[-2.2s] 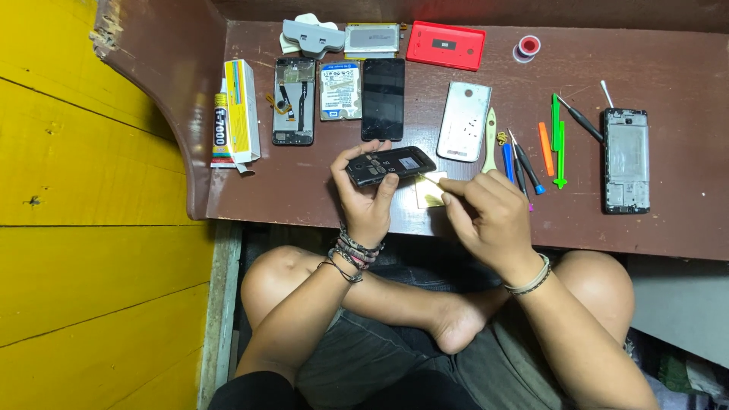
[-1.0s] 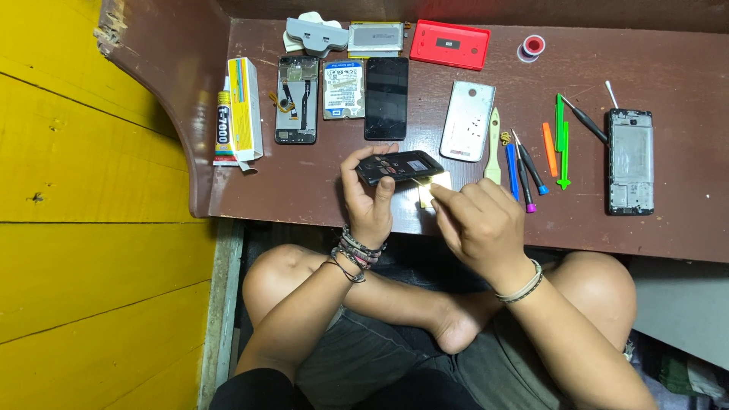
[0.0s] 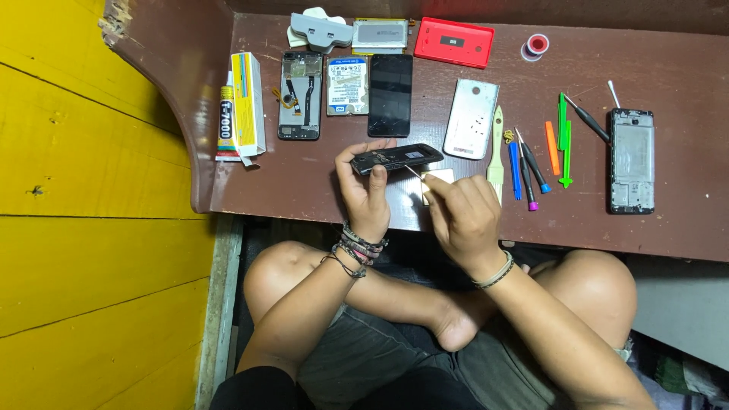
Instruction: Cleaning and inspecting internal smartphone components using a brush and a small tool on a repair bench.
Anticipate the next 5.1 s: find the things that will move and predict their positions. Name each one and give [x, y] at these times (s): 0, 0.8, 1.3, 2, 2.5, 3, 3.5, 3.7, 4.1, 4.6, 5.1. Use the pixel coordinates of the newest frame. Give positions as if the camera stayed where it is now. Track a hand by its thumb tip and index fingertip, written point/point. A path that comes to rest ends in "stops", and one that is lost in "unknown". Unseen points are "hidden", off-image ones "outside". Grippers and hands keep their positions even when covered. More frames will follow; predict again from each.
black smartphone with open battery bay: [396, 158] [399, 162] [400, 162] [398, 163] [392, 157] [383, 165] [382, 168] stops
thin metal tool with black handle: [423, 178] [465, 190] [464, 189] [457, 182] [460, 186] [469, 201] [461, 202] [449, 195] [460, 201] [445, 197] [464, 201]
left hand: [377, 165]/[366, 146] [392, 163]/[371, 145] [394, 165]/[372, 146] [390, 164]/[371, 148] [375, 157]/[360, 143] [339, 153]/[355, 132] [345, 155]/[356, 134] [343, 153]/[353, 133] [368, 157]/[352, 126] [359, 153]/[345, 124] [351, 152]/[347, 122]
right hand: [426, 190]/[426, 178] [461, 192]/[457, 183] [461, 191]/[458, 185] [457, 187]/[454, 181] [454, 184]/[450, 176] [457, 199]/[452, 189] [457, 200]/[451, 194] [456, 196]/[449, 190] [457, 198]/[450, 196] [450, 197]/[441, 190] [455, 199]/[449, 193]

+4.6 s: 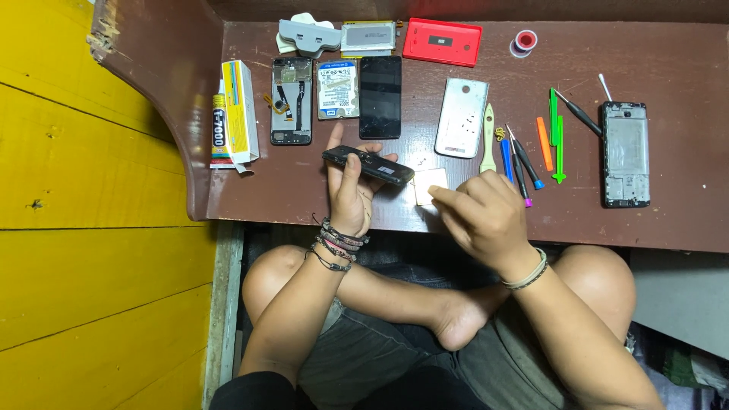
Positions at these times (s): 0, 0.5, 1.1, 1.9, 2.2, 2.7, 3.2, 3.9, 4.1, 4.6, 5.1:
black smartphone with open battery bay: [369, 165] [368, 168] [371, 172] [366, 168] [367, 171] [370, 171] [369, 170] [368, 167] [363, 167] [373, 168] [380, 176]
thin metal tool with black handle: [435, 196] [453, 199] [449, 202] [433, 200] [444, 203] [433, 207] [438, 202] [429, 198] [451, 200] [438, 206] [426, 217]
left hand: [349, 155]/[336, 126] [341, 154]/[337, 124] [351, 158]/[344, 124] [337, 153]/[348, 123] [336, 153]/[352, 122] [343, 156]/[350, 122] [342, 157]/[344, 124] [330, 153]/[346, 127] [324, 150]/[350, 124] [341, 145]/[385, 136] [350, 145]/[398, 146]
right hand: [439, 196]/[431, 189] [445, 198]/[438, 192] [445, 202]/[442, 196] [431, 202]/[427, 194] [439, 204]/[434, 196] [432, 209]/[427, 201] [435, 203]/[433, 199] [425, 199]/[426, 189] [438, 197]/[436, 188] [431, 204]/[429, 195] [426, 216]/[420, 205]

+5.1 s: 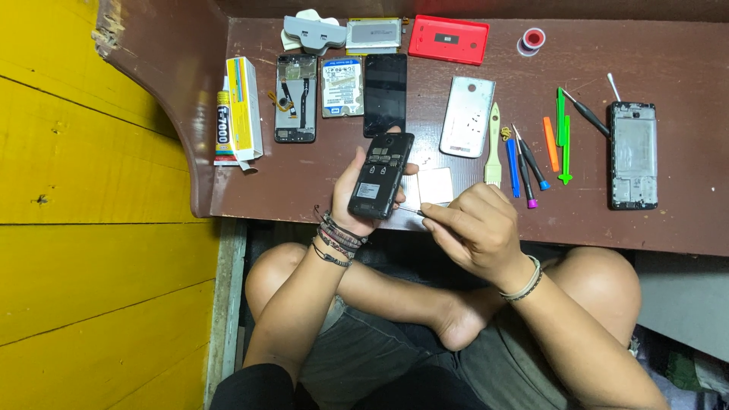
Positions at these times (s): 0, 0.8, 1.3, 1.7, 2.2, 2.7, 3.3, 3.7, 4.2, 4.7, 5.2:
black smartphone with open battery bay: [382, 175] [384, 177] [381, 176] [381, 175] [379, 173] [374, 170] [391, 183] [392, 183] [394, 187] [400, 184] [400, 184]
thin metal tool with black handle: [427, 216] [427, 220] [425, 215] [427, 211] [432, 210] [442, 207] [447, 191] [452, 188] [457, 191] [455, 186] [464, 181]
left hand: [352, 143]/[400, 145] [356, 145]/[403, 140] [350, 146]/[388, 135] [347, 143]/[397, 147] [343, 140]/[396, 148] [340, 141]/[394, 148] [366, 149]/[408, 141] [371, 147]/[409, 142] [368, 146]/[418, 164] [372, 141]/[419, 163] [369, 138]/[417, 162]
right hand: [427, 215]/[422, 205] [427, 222]/[421, 212] [431, 215]/[424, 210] [430, 214]/[425, 206] [428, 213]/[424, 208] [437, 207]/[433, 199] [444, 197]/[443, 183] [449, 191]/[446, 179] [452, 195]/[450, 187] [454, 190]/[451, 182] [455, 183]/[454, 174]

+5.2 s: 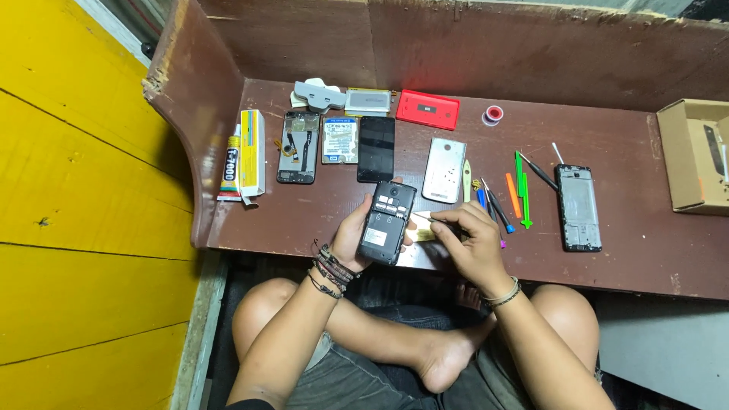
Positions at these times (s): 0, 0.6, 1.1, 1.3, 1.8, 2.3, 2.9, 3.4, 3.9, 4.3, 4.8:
black smartphone with open battery bay: [387, 222] [386, 226] [389, 230] [393, 233] [394, 230] [406, 233] [413, 237] [411, 242] [405, 241] [402, 247] [398, 247]
left hand: [362, 183]/[401, 204] [362, 190]/[404, 208] [365, 196]/[406, 217] [370, 199]/[408, 219] [369, 203]/[402, 214] [400, 225]/[403, 196] [420, 246]/[410, 198] [407, 233]/[416, 208] [401, 233]/[417, 212] [404, 233]/[424, 213] [398, 231]/[414, 233]
right hand: [433, 223]/[431, 215] [436, 223]/[430, 222] [444, 217]/[446, 210] [445, 217]/[446, 210] [448, 216]/[451, 210] [437, 221]/[439, 212] [434, 225]/[431, 214] [436, 223]/[432, 213] [436, 222]/[431, 213] [445, 223]/[444, 218] [444, 223]/[443, 221]

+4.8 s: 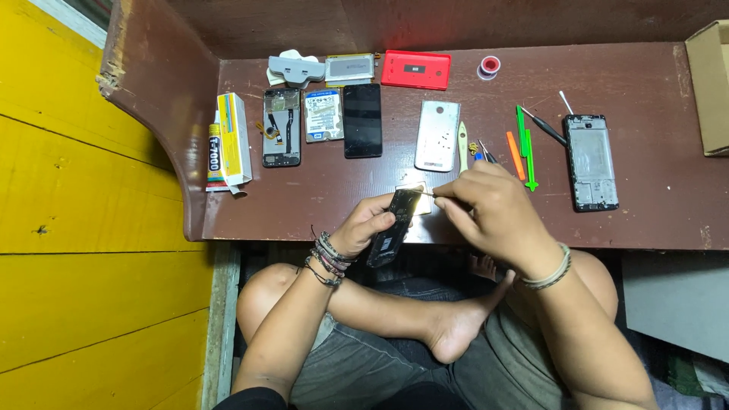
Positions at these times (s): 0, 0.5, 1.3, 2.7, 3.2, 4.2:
black smartphone with open battery bay: [394, 228] [388, 230] [390, 220] [386, 217] [387, 212] [384, 221]
thin metal tool with black handle: [444, 197] [459, 198] [425, 190] stops
left hand: [393, 211]/[411, 212] [387, 211]/[407, 224] [384, 207]/[408, 198] [375, 189]/[404, 200] [374, 181]/[406, 195] [378, 195]/[400, 208]
right hand: [441, 199]/[440, 197] [452, 201]/[448, 204] [427, 200]/[425, 194] [426, 190]/[420, 183] stops

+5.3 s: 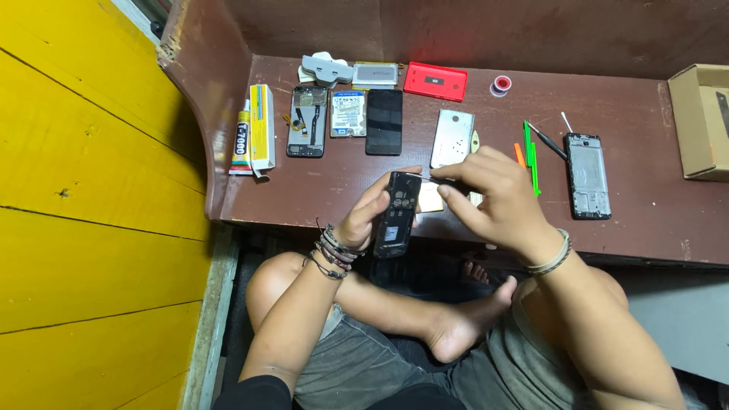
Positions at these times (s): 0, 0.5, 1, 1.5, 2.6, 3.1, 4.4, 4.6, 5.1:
black smartphone with open battery bay: [398, 214] [396, 188] [391, 189] [394, 188] [387, 207] [385, 220] [390, 234] [389, 234] [386, 228]
thin metal tool with black handle: [443, 182] [444, 185] [424, 206] [419, 214] [453, 181] [448, 187] [457, 198] [460, 200] [441, 198]
left hand: [386, 194]/[413, 170] [391, 186]/[374, 143] [363, 169]/[371, 146] [371, 180]/[381, 139] [363, 197]/[389, 159] [360, 215]/[408, 166] [379, 228]/[419, 188] [378, 228]/[420, 191] [375, 217]/[413, 182]
right hand: [438, 188]/[432, 176] [436, 193]/[433, 180] [418, 224]/[413, 206] [418, 231]/[416, 211] [447, 191]/[442, 175] [443, 190]/[441, 179] [453, 199]/[452, 200] [460, 202]/[456, 201] [442, 201]/[451, 205]

